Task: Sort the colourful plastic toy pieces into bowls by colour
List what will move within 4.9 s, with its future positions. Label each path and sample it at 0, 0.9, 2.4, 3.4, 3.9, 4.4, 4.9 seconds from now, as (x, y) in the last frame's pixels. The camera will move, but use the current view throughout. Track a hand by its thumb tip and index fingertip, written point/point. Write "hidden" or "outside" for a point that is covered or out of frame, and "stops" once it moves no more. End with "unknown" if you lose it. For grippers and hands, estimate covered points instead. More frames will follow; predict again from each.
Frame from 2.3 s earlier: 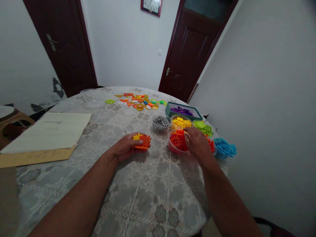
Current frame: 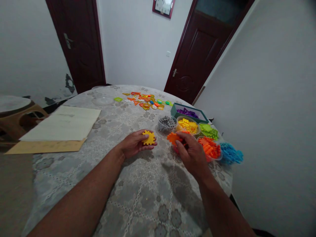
yellow square toy piece: (149, 138) (149, 137) (153, 139) (191, 116) hidden hidden hidden
orange square toy piece: (173, 138) (194, 139) hidden hidden hidden hidden hidden
left hand: (151, 137)/(152, 133) (147, 137)/(152, 133) (155, 143)/(155, 141) (155, 141)/(152, 141) (155, 141)/(152, 141) (154, 142)/(153, 139) (161, 130)/(161, 123)
right hand: (179, 141)/(175, 135) (197, 135)/(194, 132) (171, 131)/(168, 128) (194, 116)/(192, 115) (160, 151)/(157, 152) (143, 161)/(141, 161) (139, 164)/(137, 164)

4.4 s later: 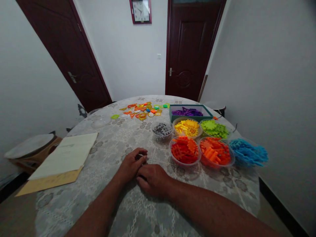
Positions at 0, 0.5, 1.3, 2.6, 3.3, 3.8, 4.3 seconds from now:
small clear plastic bowl: (161, 132) (161, 132) (156, 133) (135, 148) (156, 123) (162, 123) (162, 123)
bunch of grey toy pieces: (161, 130) (161, 130) (156, 131) (141, 156) (150, 157) (150, 157) (143, 157)
left hand: (147, 157)/(147, 154) (155, 142)/(155, 134) (154, 140)/(151, 143) (122, 158)/(126, 163) (153, 122)/(151, 126) (158, 125)/(159, 119) (134, 164)/(138, 155)
right hand: (138, 181)/(138, 181) (136, 185)/(134, 184) (140, 183)/(137, 184) (138, 194)/(136, 196) (137, 192)/(135, 192) stops

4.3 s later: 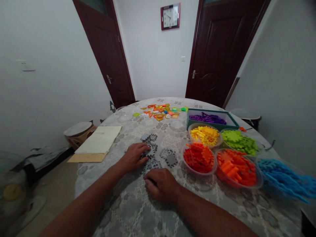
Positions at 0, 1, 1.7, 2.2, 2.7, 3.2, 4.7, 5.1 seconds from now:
bunch of grey toy pieces: (155, 155) (146, 158) (144, 155) (144, 150) (141, 144) (140, 143) (130, 154) (130, 154)
medium clear plastic bowl: (199, 161) (199, 161) (199, 161) (199, 161) (199, 161) (199, 161) (199, 161) (187, 153)
bunch of red toy pieces: (199, 157) (199, 157) (199, 157) (199, 157) (199, 157) (199, 157) (200, 158) (187, 148)
left hand: (147, 159)/(151, 152) (150, 150)/(145, 145) (144, 185)/(145, 161) (141, 159)/(141, 153) (158, 144)/(160, 141) (157, 146)/(157, 138) (183, 162)/(185, 159) (173, 157)/(172, 155)
right hand: (147, 185)/(144, 185) (159, 167)/(155, 159) (159, 163)/(157, 154) (156, 170)/(151, 162) (152, 171)/(152, 165) (151, 173)/(151, 167) (155, 171)/(149, 160) (153, 165)/(152, 158)

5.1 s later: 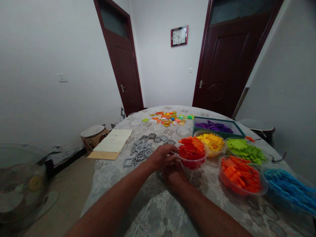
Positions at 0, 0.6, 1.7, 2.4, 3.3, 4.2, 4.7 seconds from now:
medium clear plastic bowl: (192, 155) (161, 147) (189, 152) (197, 167) (201, 169) stops
bunch of red toy pieces: (192, 149) (158, 147) (156, 146) (156, 146) (151, 151) stops
left hand: (179, 158)/(178, 156) (152, 151)/(153, 154) (180, 153)/(178, 152) (186, 163)/(189, 157) (155, 142)/(152, 135) (149, 156)/(149, 147) (152, 148)/(152, 144)
right hand: (160, 167)/(160, 160) (160, 171)/(159, 168) unknown

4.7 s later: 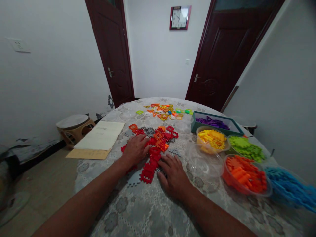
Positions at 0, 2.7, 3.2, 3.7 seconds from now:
bunch of red toy pieces: (152, 148) (147, 144) stops
large clear plastic bowl: (246, 176) (253, 177) (234, 172) (209, 164)
bunch of orange toy pieces: (245, 174) (251, 173) (231, 166) (205, 156)
left hand: (150, 145)/(150, 140) (241, 191)/(242, 189) unknown
right hand: (161, 173)/(157, 163) (163, 167)/(163, 162) (163, 168)/(160, 164) (167, 167)/(161, 159)

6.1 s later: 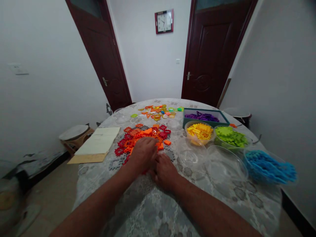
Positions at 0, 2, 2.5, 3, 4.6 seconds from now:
clear bowl of blue toy pieces: (270, 168) (270, 168) (270, 168) (267, 162) (177, 134)
right hand: (150, 172)/(149, 164) (154, 160)/(157, 153) unknown

